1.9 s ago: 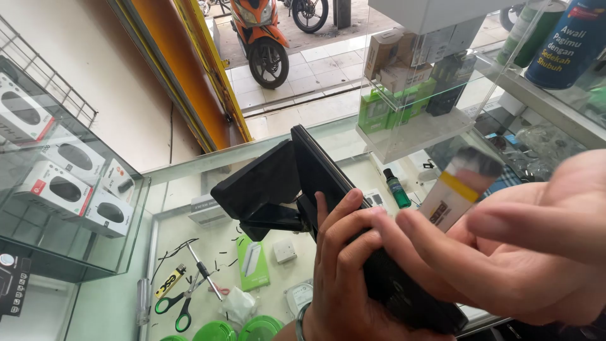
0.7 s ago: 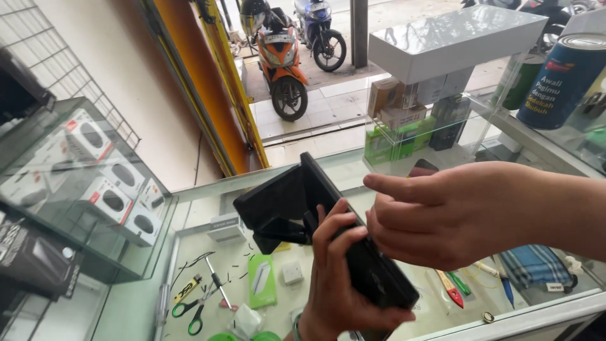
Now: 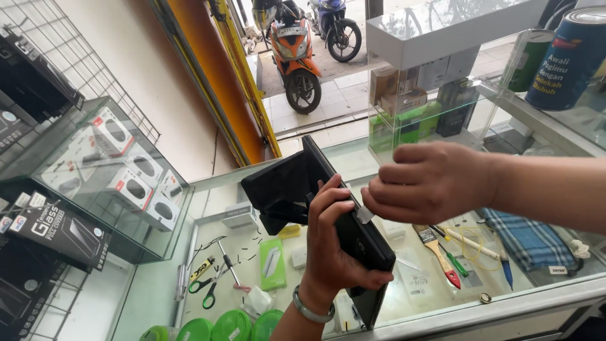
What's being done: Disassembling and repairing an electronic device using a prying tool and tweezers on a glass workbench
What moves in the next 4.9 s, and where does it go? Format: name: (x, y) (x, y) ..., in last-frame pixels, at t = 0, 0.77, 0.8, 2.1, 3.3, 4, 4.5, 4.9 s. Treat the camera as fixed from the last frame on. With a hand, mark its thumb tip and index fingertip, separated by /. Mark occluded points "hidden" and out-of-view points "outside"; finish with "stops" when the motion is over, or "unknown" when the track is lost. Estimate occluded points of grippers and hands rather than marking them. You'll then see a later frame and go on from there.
black monitor with stand: (329, 213) (331, 211) (330, 210) (329, 183) (321, 180) (320, 203) (328, 205) (327, 203)
flat metal pry blade with yellow stripe: (365, 215) (364, 215) (363, 214) (351, 193) (371, 191) (392, 169) (411, 150) (395, 165)
left hand: (390, 282)/(351, 206) (388, 283)/(350, 207) (388, 283)/(349, 207) (381, 237)/(353, 190) (384, 280)/(362, 199) (374, 284)/(347, 212) (390, 281)/(356, 205) (389, 281)/(349, 203)
right hand: (373, 200)/(372, 192) (367, 199)/(381, 198) (366, 199)/(380, 198) (387, 238)/(376, 221) (398, 234)/(404, 214) (371, 241)/(366, 218) (367, 208)/(388, 207) (381, 206)/(409, 209)

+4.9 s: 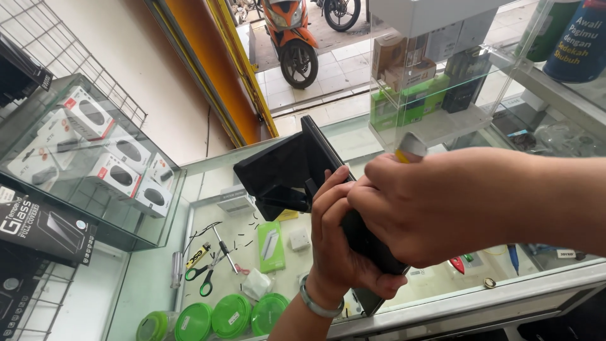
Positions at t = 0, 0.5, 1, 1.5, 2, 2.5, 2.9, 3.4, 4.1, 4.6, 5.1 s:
black monitor with stand: (329, 197) (332, 193) (342, 190) (328, 194) (327, 198) (322, 198) (332, 194) (332, 194) (344, 203) (344, 202) (329, 205)
flat metal pry blade with yellow stripe: (408, 152) (395, 172) (382, 194) (369, 216) (368, 216) (364, 215) (372, 210) (367, 215) (416, 187) (418, 182) (418, 179)
slim metal spudger: hidden hidden hidden (402, 230) (402, 230) (402, 230) (402, 230) (402, 230) (402, 230) (401, 245) (418, 231)
left hand: (401, 288)/(353, 196) (405, 283)/(359, 190) (413, 282)/(370, 190) (395, 292)/(355, 205) (400, 303)/(355, 213) (398, 286)/(358, 229) (369, 234)/(362, 188) (378, 208)/(378, 175) (382, 206)/(381, 201) stops
right hand: (390, 199)/(423, 202) (398, 190)/(404, 182) (393, 185)/(406, 182) (380, 198)/(383, 189) (380, 198)/(383, 189) (378, 197)/(378, 194) (381, 208)/(375, 180) (399, 228)/(379, 174) (433, 242)/(430, 226) (402, 251)/(408, 249) (430, 247)/(427, 241)

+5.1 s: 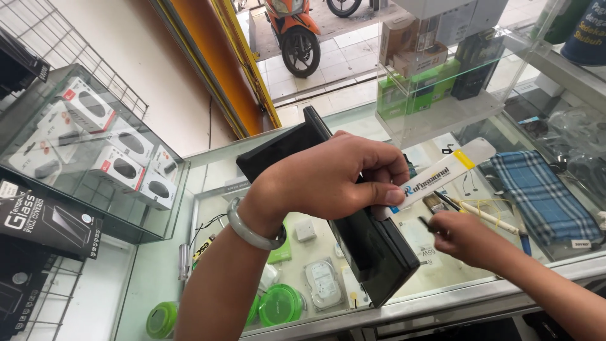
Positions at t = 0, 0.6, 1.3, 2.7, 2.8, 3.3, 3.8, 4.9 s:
black monitor with stand: (343, 204) (335, 206) (323, 216) (334, 225) (337, 226) (337, 224) (338, 224) (339, 237)
flat metal pry blade with yellow stripe: (437, 174) (439, 174) (435, 177) (436, 173) (442, 171) (479, 141) (462, 147) (447, 150)
slim metal spudger: (432, 227) (381, 252) hidden hidden hidden hidden (357, 280) (418, 275)
left hand: (401, 199)/(394, 194) (405, 197)/(397, 195) (403, 198)/(396, 194) (408, 193)/(400, 191) (409, 192)/(403, 189) (384, 192)/(404, 190) (384, 186)/(380, 188) (372, 203)/(371, 208)
right hand: (439, 240)/(436, 234) (438, 237)/(470, 260) (421, 245)/(439, 256) (422, 223)/(437, 237) (410, 244)/(431, 257) (375, 214)/(406, 223) (389, 210)/(427, 224) (374, 214)/(408, 240)

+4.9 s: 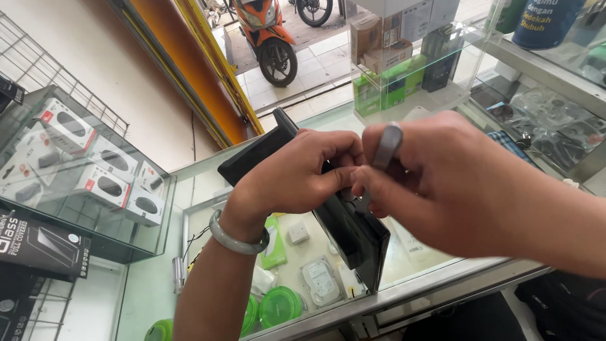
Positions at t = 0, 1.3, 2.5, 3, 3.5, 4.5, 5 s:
black monitor with stand: (327, 201) (338, 196) (346, 205) (352, 199) (351, 195) stops
flat metal pry blade with yellow stripe: (415, 116) (400, 148) (393, 145) (405, 141) (409, 140) (398, 130) (368, 156)
slim metal spudger: (381, 161) (398, 266) (451, 294) (430, 288) (429, 262) (466, 266) (455, 280)
left hand: (356, 174)/(354, 178) (375, 171)/(370, 171) (370, 172)/(363, 174) (383, 165)/(377, 166) (387, 163)/(380, 165) (385, 155)/(376, 160) (377, 186)/(368, 187)
right hand: (356, 176)/(388, 195) (419, 308)/(407, 279) (441, 290)/(447, 302) (444, 303)/(437, 305) (438, 285)/(435, 286) (452, 258)/(449, 270) (435, 269)/(438, 284)

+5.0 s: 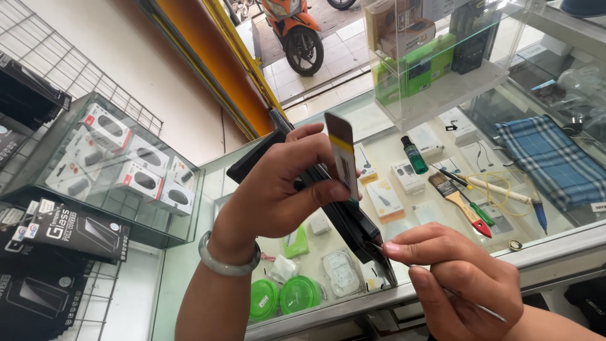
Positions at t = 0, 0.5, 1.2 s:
black monitor with stand: (322, 194) (317, 201) (334, 172)
flat metal pry blade with yellow stripe: (343, 156) (370, 198) (381, 169)
slim metal spudger: (440, 283) (456, 266) (456, 208)
left hand: (350, 186)/(345, 187) (365, 208)/(367, 205) (375, 168)/(380, 168)
right hand: (418, 271)/(424, 286) (433, 251)/(441, 271) (435, 196)/(437, 215)

